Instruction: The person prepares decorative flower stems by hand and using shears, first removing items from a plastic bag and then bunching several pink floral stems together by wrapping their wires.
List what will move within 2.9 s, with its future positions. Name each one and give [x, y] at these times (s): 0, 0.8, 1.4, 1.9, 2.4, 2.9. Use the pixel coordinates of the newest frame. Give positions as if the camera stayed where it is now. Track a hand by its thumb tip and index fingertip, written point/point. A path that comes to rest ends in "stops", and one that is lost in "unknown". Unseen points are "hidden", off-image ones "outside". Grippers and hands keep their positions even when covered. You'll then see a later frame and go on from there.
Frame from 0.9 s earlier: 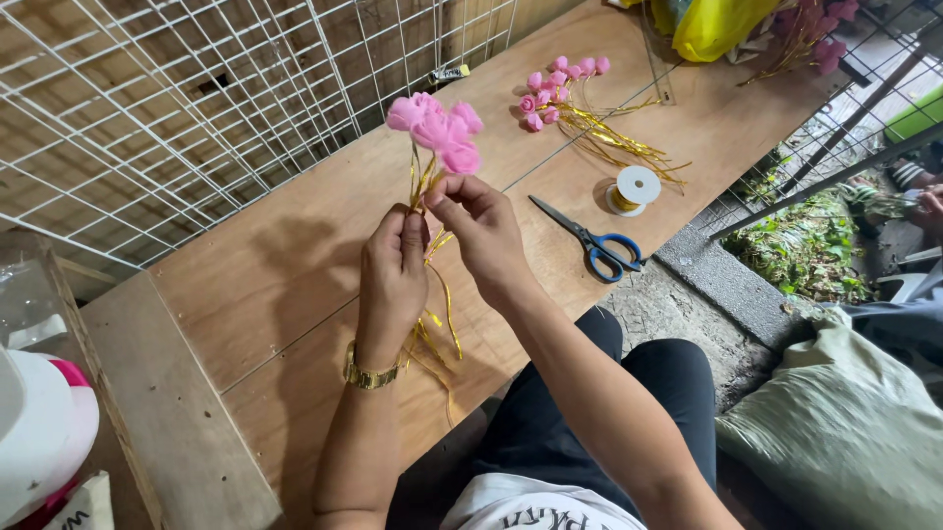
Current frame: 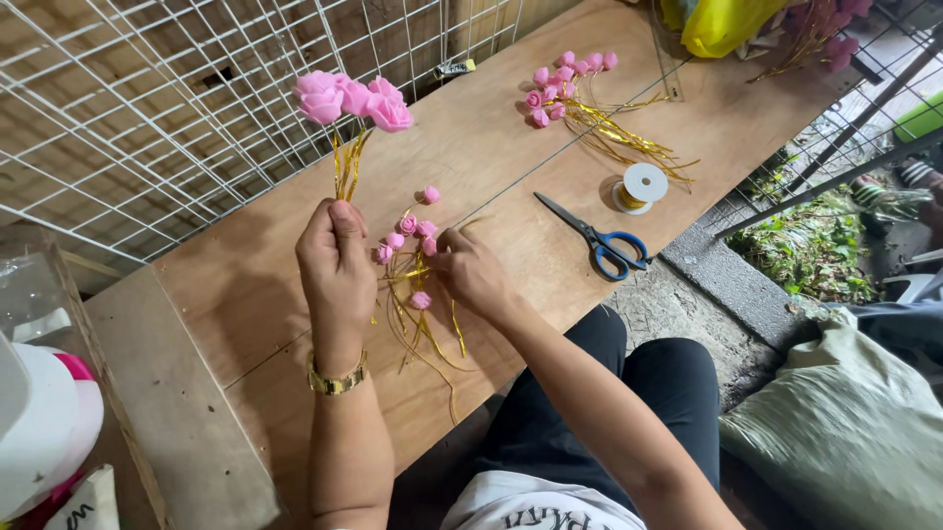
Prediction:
bunch of pink roses with gold stems: [351, 125] [462, 145] [470, 147] [511, 169] [372, 131] [389, 127]
pink rose with gold stem: [420, 299] [486, 198] [488, 222] [498, 173] hidden hidden
small pink rosebuds with gold stems: [405, 247] [405, 247] [405, 247] [405, 247] [411, 247] [455, 238]
left hand: [331, 200]/[359, 238] [431, 210]/[453, 233] [435, 215]/[443, 247] [458, 225]/[463, 239] [350, 208]/[377, 234] [370, 203]/[396, 233]
right hand: [437, 272]/[427, 268] [452, 221]/[457, 212] [462, 222]/[472, 190] [491, 204]/[496, 212] [452, 263]/[454, 261] [497, 252]/[492, 248]

